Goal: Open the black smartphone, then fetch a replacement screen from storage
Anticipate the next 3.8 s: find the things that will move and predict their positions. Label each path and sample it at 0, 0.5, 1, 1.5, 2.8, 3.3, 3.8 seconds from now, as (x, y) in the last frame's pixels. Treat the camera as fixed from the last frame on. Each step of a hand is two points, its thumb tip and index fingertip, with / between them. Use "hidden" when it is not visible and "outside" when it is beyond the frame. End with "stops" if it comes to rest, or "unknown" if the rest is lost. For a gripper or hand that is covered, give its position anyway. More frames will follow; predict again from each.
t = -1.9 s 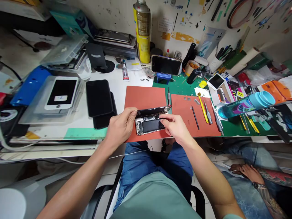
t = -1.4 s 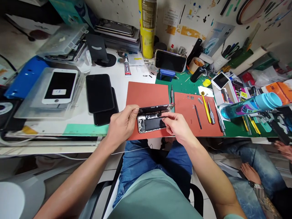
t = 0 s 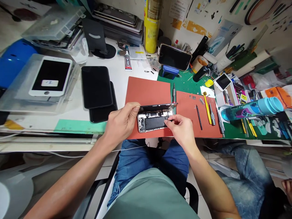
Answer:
large black touchscreen phone: (97, 87) (97, 87) (97, 87) (97, 87) (82, 93) (116, 172) outside
left hand: (138, 109)/(141, 109) (141, 113)/(144, 112) (148, 133)/(150, 120) (152, 132)/(155, 116) (131, 179)/(129, 180) unknown
right hand: (165, 120)/(167, 123) (169, 120)/(171, 123) (178, 119)/(176, 123) (178, 122)/(177, 121) (70, 105)/(102, 86) unknown

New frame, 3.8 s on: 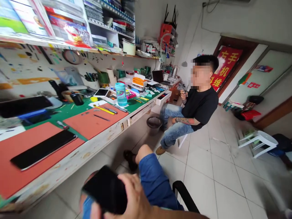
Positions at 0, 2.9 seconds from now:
large black touchscreen phone: (106, 190) (284, 80)
left hand: (119, 191)/(133, 177) (282, 79)/(281, 82)
right hand: outside/(124, 175) (279, 95)/(278, 97)

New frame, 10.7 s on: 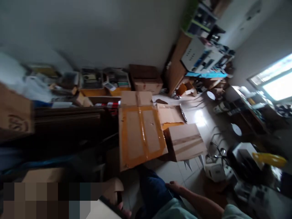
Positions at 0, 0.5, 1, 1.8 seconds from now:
large black touchscreen phone: hidden (232, 181) (290, 155) (256, 102)

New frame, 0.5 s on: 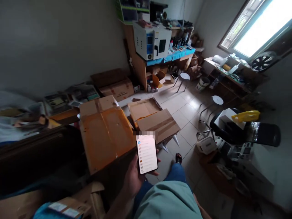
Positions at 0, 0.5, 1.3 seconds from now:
large black touchscreen phone: (147, 153) (223, 109) (203, 69)
left hand: (138, 155)/(145, 145) (221, 108)/(219, 105) (201, 69)/(202, 69)

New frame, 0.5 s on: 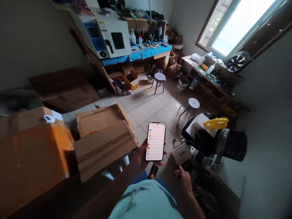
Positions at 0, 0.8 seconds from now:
large black touchscreen phone: (156, 142) (158, 73)
left hand: (148, 142)/(155, 132) (153, 73)/(158, 73)

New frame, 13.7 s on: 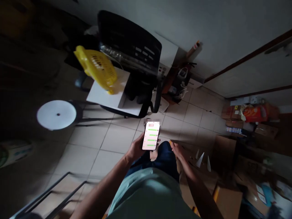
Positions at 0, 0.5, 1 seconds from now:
large black touchscreen phone: (151, 136) (163, 126) (169, 121)
white plastic storage box with handled lid: (162, 105) (162, 97) (160, 100)
right hand: (170, 144)/(171, 143) (165, 108)/(166, 108) (166, 104)/(167, 105)

